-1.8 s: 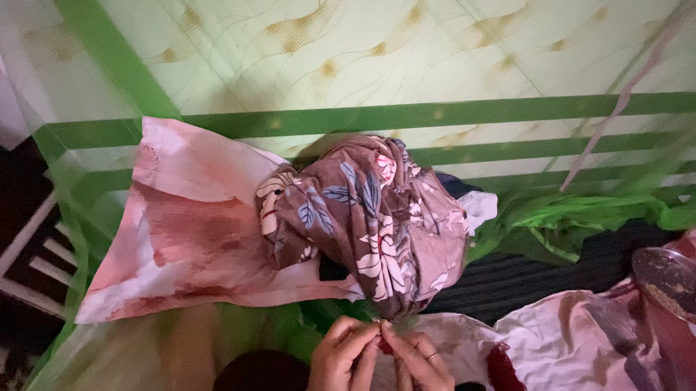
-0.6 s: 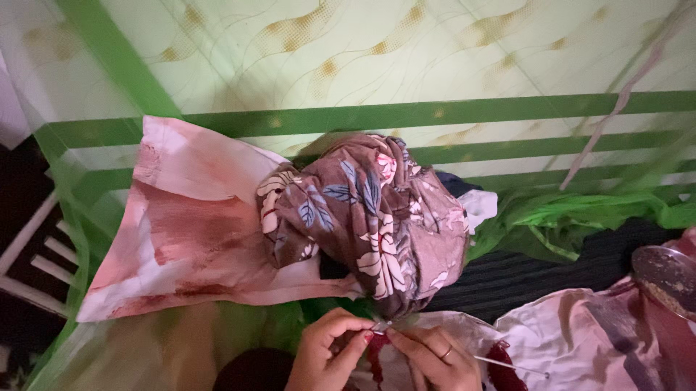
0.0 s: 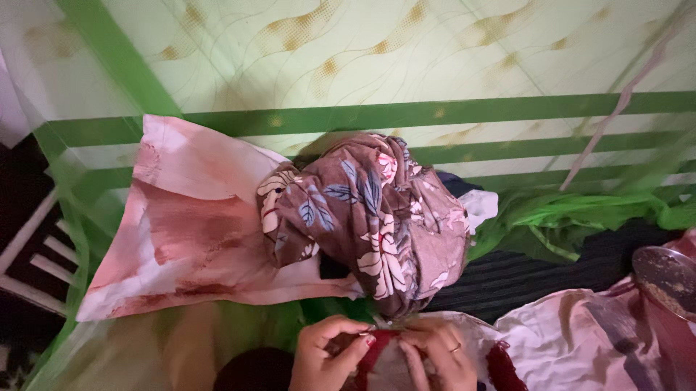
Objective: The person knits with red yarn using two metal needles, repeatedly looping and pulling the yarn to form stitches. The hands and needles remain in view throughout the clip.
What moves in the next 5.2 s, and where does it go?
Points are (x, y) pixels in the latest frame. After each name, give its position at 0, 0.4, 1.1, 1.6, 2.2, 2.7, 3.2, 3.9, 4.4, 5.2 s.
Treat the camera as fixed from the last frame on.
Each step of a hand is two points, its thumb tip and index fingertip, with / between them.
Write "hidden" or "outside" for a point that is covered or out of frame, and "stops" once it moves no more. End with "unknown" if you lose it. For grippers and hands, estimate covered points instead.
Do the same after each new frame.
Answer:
red knitted piece: (375, 348) (378, 321) (390, 352) (391, 335) (385, 344) (396, 356) (393, 352) (390, 331) (396, 363) (398, 347)
metal knitting needle: (419, 335) (378, 289) (446, 344) (399, 327) (456, 380) (473, 371) (473, 369) (403, 310) (415, 339) (427, 358)
metal knitting needle: (364, 333) (294, 373) (371, 339) (308, 385) (372, 331) (308, 386) (378, 339) (308, 381) (313, 383) (381, 332)
left hand: (369, 339)/(369, 333) (374, 339)/(371, 329) (375, 344)/(381, 335) (375, 334)/(376, 318) (373, 338)/(378, 329) (386, 353)/(393, 341) (380, 344)/(391, 336) (385, 336)/(381, 325) (392, 363)/(391, 354) (383, 339)/(383, 327)
right hand: (406, 343)/(411, 342) (383, 357)/(387, 354) (417, 357)/(418, 346) (404, 342)/(401, 319) (408, 351)/(402, 337) (418, 361)/(407, 346) (423, 357)/(417, 345) (421, 353)/(424, 347) (417, 363)/(417, 352) (415, 354)/(416, 347)

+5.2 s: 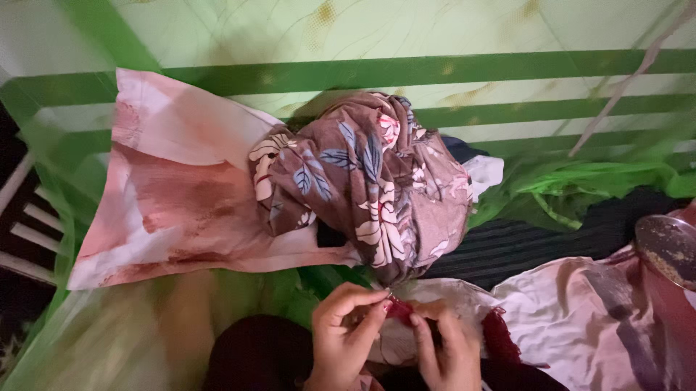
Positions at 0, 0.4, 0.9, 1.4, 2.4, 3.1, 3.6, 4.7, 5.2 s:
red knitted piece: (400, 312) (403, 306) (394, 314) (401, 318) (386, 349) (391, 314) (395, 313) (390, 322) (381, 294)
metal knitting needle: (430, 323) (413, 298) (474, 344) (462, 340) (410, 305) (419, 330) (407, 305) (449, 339) (361, 256)
metal knitting needle: (383, 298) (315, 354) (384, 298) (391, 311) (386, 326) (376, 300) (383, 297) (382, 311) (296, 349)
left hand: (385, 305)/(385, 293) (387, 304)/(388, 292) (379, 305)/(387, 295) (390, 316)/(400, 305) (381, 337)/(388, 327) (378, 306)/(379, 297) (381, 308)/(385, 295) (383, 322)/(389, 312) (385, 314)/(388, 303)
right hand: (417, 318)/(418, 312) (417, 313)/(410, 286) (426, 326)/(410, 304) (413, 323)/(409, 310) (410, 325)/(407, 316) (404, 320)/(413, 309) (413, 315)/(406, 294) (402, 320)/(402, 310) (405, 327)/(407, 328)

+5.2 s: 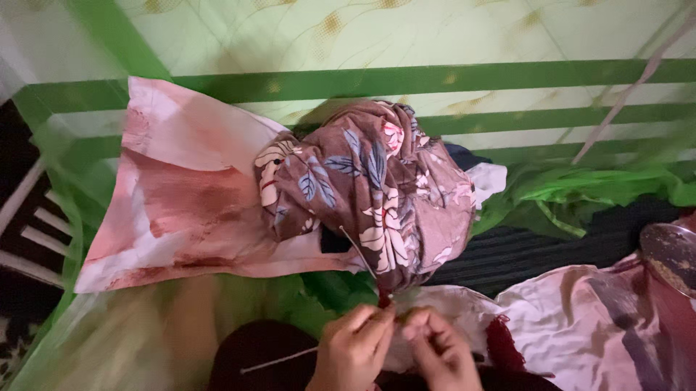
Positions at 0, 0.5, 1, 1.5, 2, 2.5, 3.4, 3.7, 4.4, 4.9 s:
red knitted piece: (384, 300) (393, 350) (398, 324) (402, 318) (383, 306) (360, 283) (398, 300) (403, 310) (394, 297) (397, 288)
metal knitting needle: (364, 262) (411, 315) (427, 335) (412, 307) (425, 327) (427, 291) (427, 300) (425, 308) (415, 305) (424, 296)
metal knitting needle: (299, 354) (387, 333) (382, 306) (384, 303) (368, 292) (349, 321) hidden hidden hidden hidden
left hand: (388, 320)/(391, 309) (388, 343)/(395, 332) (381, 316)/(383, 307) (383, 316)/(391, 309) (370, 295)/(373, 289) (333, 270)/(336, 263) (378, 294)/(388, 287) (396, 300)/(396, 294) (393, 306)/(393, 290) (381, 305)/(378, 284)
right hand: (408, 334)/(409, 334) (411, 337)/(412, 334) (418, 332)/(426, 327) (422, 328)/(424, 326) (409, 337)/(416, 329) (412, 325)/(418, 312) (433, 312)/(427, 297) (432, 323)/(426, 305) (427, 336)/(423, 294) (445, 320)/(440, 284)

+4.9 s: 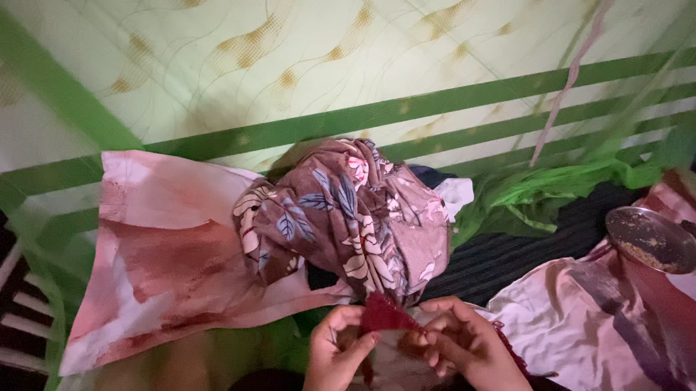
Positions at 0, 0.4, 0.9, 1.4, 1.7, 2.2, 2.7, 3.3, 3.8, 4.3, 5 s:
red knitted piece: (384, 317) (390, 312) (390, 312) (396, 300) (388, 296) (392, 332) (387, 345) (367, 304) (356, 274) (377, 289) (378, 284)
metal knitting needle: (411, 320) (411, 320) (379, 347) (373, 338) (377, 291) hidden hidden (338, 264) (311, 224) (370, 239) (361, 223)
metal knitting needle: hidden hidden hidden (352, 365) (380, 347) (430, 317) (434, 322) (461, 331) (476, 323) (495, 309) (483, 308)
left hand: (371, 337)/(365, 316) (382, 333)/(376, 326) (380, 323)/(388, 326) (388, 304)/(396, 304) (378, 292)/(379, 285) (389, 307)/(392, 311) (392, 332)/(393, 327) (339, 265)/(339, 257) (314, 228)/(309, 221) (369, 251)/(377, 243) (355, 236)/(359, 229)
right hand: (434, 341)/(423, 306) (429, 339)/(424, 304) (396, 356)/(392, 345) (367, 377)/(361, 364) (430, 358)/(427, 347) (406, 321)/(407, 322) (419, 333)/(415, 335) (458, 352)/(459, 362) (472, 347)/(467, 349) (475, 307)/(477, 315) (471, 293)/(471, 297)

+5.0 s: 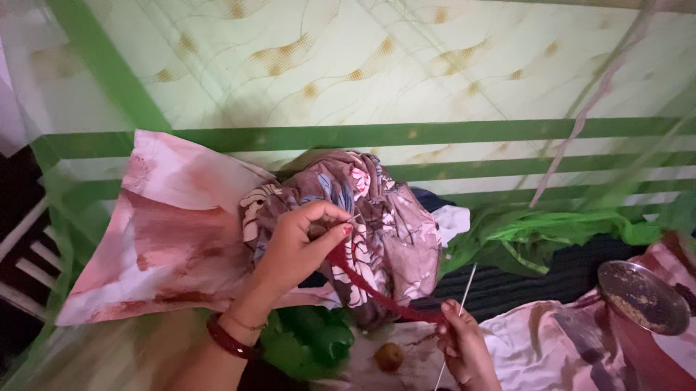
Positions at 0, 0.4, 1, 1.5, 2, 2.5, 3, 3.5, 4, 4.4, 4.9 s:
red knitted piece: (361, 282) (393, 336) (403, 307) (399, 333) (369, 326) (370, 337) (377, 338) (372, 332) (377, 332) (380, 332) (369, 322)
metal knitting needle: (352, 218) hidden hidden hidden hidden hidden hidden hidden (310, 333) (327, 355) (370, 299)
metal knitting needle: (457, 324) (447, 324) (506, 330) (457, 327) (498, 329) (426, 330) (430, 355) (437, 335) (416, 344) (430, 347) (452, 357)
left hand: (346, 228)/(350, 223) (393, 288)/(394, 289) (363, 288)/(360, 285) (393, 297)/(389, 295) (366, 287)/(362, 285) (389, 309)/(389, 308) (386, 309)/(388, 303) (382, 305)/(382, 295) (384, 312)/(388, 301) (384, 309)/(388, 293) (369, 303)/(368, 291)
right hand: (447, 308)/(447, 312) (444, 301)/(436, 319) (506, 307)/(505, 294) (447, 308)/(443, 301) (476, 310)/(479, 307) (412, 321)/(407, 324) (480, 315)/(465, 292) (434, 324)/(413, 324) (422, 316)/(403, 298) (413, 326)/(400, 309) (429, 340)/(414, 336)

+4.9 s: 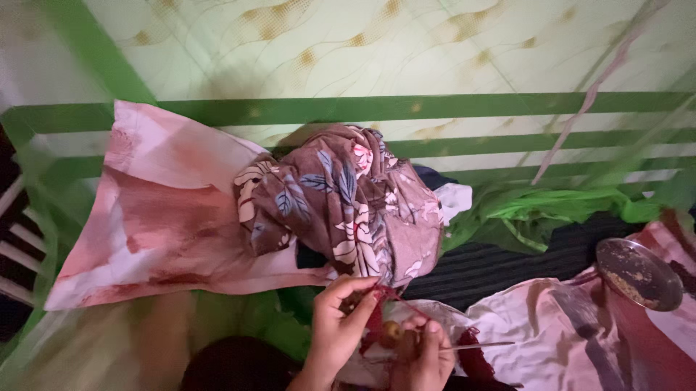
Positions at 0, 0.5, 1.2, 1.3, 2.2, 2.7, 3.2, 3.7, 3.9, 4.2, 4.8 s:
red knitted piece: (375, 313) (361, 324) (322, 331) (321, 331) (334, 338) (337, 346) (341, 354) (328, 348) (337, 338) (347, 329) (349, 330)
metal knitting needle: (375, 289) (360, 286) (325, 292) (324, 291) (333, 304) (242, 361) (341, 327) (336, 318) (336, 307) (342, 308) (343, 306)
metal knitting needle: (459, 346) (440, 299) (411, 293) (412, 292) (379, 296) (306, 247) (377, 301) (378, 323) (359, 317) (360, 315) (362, 306)
left hand: (375, 293)/(374, 280) (364, 296)/(364, 285) (326, 302)/(327, 291) (323, 302)/(325, 292) (337, 310)/(337, 301) (335, 312)/(336, 304) (348, 336)/(352, 323) (333, 325)/(338, 314) (337, 314)/(336, 305) stops
right hand: (435, 328)/(420, 324) (435, 311)/(429, 300) (390, 305)/(372, 289) (388, 304)/(370, 287) (358, 326)/(354, 312) (360, 329)/(362, 327) (367, 328)/(366, 325) (379, 322)/(386, 322) (369, 324)/(372, 319) (366, 321)/(362, 308) (359, 308)/(359, 302)

